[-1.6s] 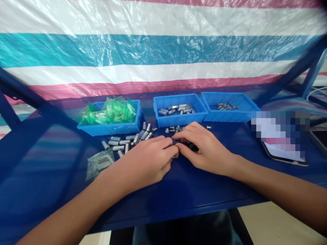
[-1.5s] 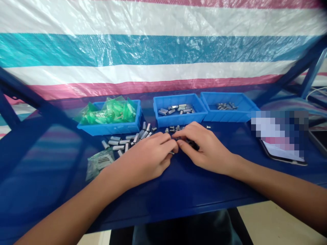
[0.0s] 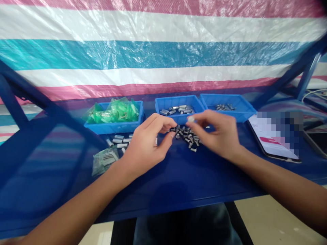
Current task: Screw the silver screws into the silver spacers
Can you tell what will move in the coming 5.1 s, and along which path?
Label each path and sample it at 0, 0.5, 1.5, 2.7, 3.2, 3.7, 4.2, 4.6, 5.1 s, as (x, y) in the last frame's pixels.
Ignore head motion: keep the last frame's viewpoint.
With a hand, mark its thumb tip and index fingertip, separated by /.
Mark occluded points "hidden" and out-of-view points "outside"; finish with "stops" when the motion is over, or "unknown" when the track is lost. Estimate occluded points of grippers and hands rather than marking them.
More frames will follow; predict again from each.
silver spacer: hidden (164, 140) (180, 138) hidden hidden hidden hidden hidden hidden
silver spacer: hidden hidden hidden hidden hidden hidden (173, 139) (179, 133) (178, 128)
left hand: (172, 134)/(176, 129) (164, 143)/(166, 143) (181, 145)/(184, 131) (154, 132)/(149, 131) (154, 137)/(153, 136) (160, 142)/(163, 143) (175, 136)/(172, 128) (177, 132)/(177, 134) (176, 128)/(178, 142)
right hand: (190, 122)/(190, 122) (206, 107)/(209, 99) (181, 131)/(188, 146) (198, 104)/(202, 91) (188, 122)/(185, 119) (180, 134)/(177, 133) (178, 145)/(172, 136) (180, 136)/(182, 138) (178, 137)/(180, 127)

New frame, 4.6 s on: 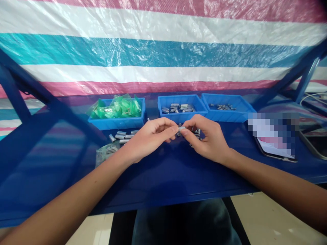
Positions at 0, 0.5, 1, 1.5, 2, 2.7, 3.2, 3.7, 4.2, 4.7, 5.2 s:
silver spacer: hidden hidden hidden hidden (173, 136) (181, 127) (179, 130) hidden hidden hidden hidden
left hand: (179, 128)/(179, 131) (178, 125)/(180, 138) (184, 130)/(185, 145) (165, 137)/(161, 134) (172, 137)/(169, 139) (182, 128)/(182, 138) (176, 134)/(183, 122) (175, 135)/(191, 127) (177, 136)/(180, 128) (174, 135)/(178, 128) (176, 128)/(177, 127)
right hand: (182, 132)/(184, 134) (181, 134)/(183, 124) (187, 129)/(185, 133) (187, 119)/(185, 108) (178, 136)/(175, 128) (183, 134)/(178, 128) (185, 139)/(181, 135) (181, 134)/(184, 133) (192, 109)/(192, 107) (181, 132)/(182, 135) (178, 124)/(182, 137)

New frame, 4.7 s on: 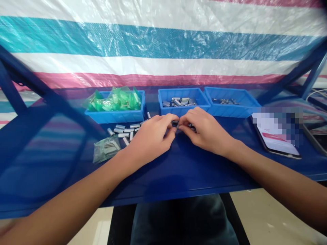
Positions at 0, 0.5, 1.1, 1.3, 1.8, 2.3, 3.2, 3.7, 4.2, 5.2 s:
silver spacer: (175, 127) (178, 123) (178, 118) (194, 107) hidden hidden hidden hidden hidden hidden
left hand: (174, 130)/(178, 122) (176, 122)/(177, 121) (175, 120)/(177, 117) (179, 130)/(185, 114) (184, 135)/(192, 131) (184, 134)/(181, 135) (178, 119)/(176, 113) (182, 124)/(178, 119) (180, 124)/(177, 115) (189, 147)/(192, 149)
right hand: (182, 126)/(182, 130) (178, 118)/(182, 131) (180, 123)/(178, 124) (198, 111)/(196, 112) (216, 96)/(219, 83) (195, 119)/(200, 108) (182, 125)/(181, 125) (182, 126)/(177, 126) (183, 125)/(178, 123) (193, 111)/(193, 100)

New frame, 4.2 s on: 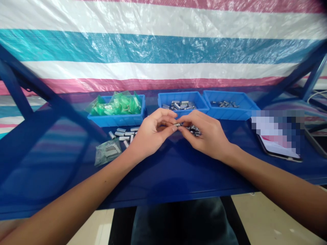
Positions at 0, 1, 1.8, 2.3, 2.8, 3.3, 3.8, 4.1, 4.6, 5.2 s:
left hand: (178, 128)/(176, 119) (188, 150)/(191, 152) (179, 127)/(175, 120) (178, 123)/(176, 119) (185, 141)/(187, 139) (176, 130)/(178, 129) (176, 130)/(179, 128) (177, 125)/(183, 125) (183, 130)/(177, 128) (181, 127)/(180, 125)
right hand: (181, 129)/(176, 127) (191, 115)/(191, 104) (181, 129)/(177, 129) (181, 130)/(179, 130) (213, 100)/(211, 98) (186, 124)/(185, 123) (180, 134)/(179, 135) (184, 128)/(182, 126) (183, 133)/(182, 132) (182, 132)/(176, 122)

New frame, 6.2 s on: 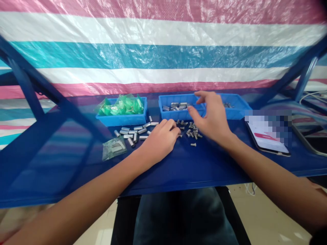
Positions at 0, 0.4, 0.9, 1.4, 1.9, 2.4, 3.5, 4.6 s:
left hand: (179, 135)/(178, 135) (173, 126)/(173, 128) (177, 120)/(175, 117) (177, 122)/(175, 113) (176, 121)/(173, 114) (172, 127)/(179, 113) (180, 123)/(179, 119) (180, 120)/(181, 119)
right hand: (190, 109)/(193, 97) (179, 128)/(174, 126) (175, 127)/(173, 125) (179, 124)/(174, 118) (178, 125)/(175, 118) (176, 124)/(175, 125) (187, 118)/(183, 110) (183, 122)/(181, 118)

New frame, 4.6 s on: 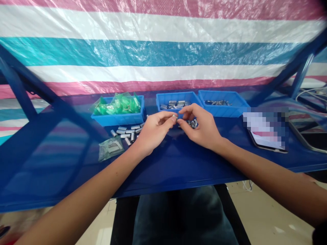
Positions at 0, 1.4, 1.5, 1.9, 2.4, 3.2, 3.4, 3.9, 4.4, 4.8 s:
clear plastic bag of spacers: (111, 148) (111, 148) (111, 148) hidden hidden (144, 146) (150, 149) hidden hidden hidden
pile of silver spacers: (129, 133) (129, 133) (129, 133) (136, 132) (151, 132) (150, 134) (152, 134) (162, 132) (167, 133) (169, 130)
pile of silver screws: (193, 124) (193, 124) (193, 124) (193, 124) (193, 124) (193, 124) (193, 124) (190, 125) (181, 125) (177, 123)
left hand: (178, 118)/(180, 117) (171, 119)/(173, 118) (171, 120)/(174, 120) (136, 138)/(134, 126) (157, 144)/(154, 131) (156, 139)/(147, 122) (158, 140)/(151, 124) (172, 135)/(162, 121) (174, 135)/(170, 121) (175, 130)/(174, 125)
right hand: (181, 121)/(179, 116) (219, 93)/(226, 83) (209, 96)/(213, 86) (174, 131)/(170, 124) (168, 134)/(165, 128) (197, 111)/(194, 108) (203, 111)/(203, 110) (183, 129)/(189, 122) (176, 132)/(177, 121) (178, 126)/(175, 127)

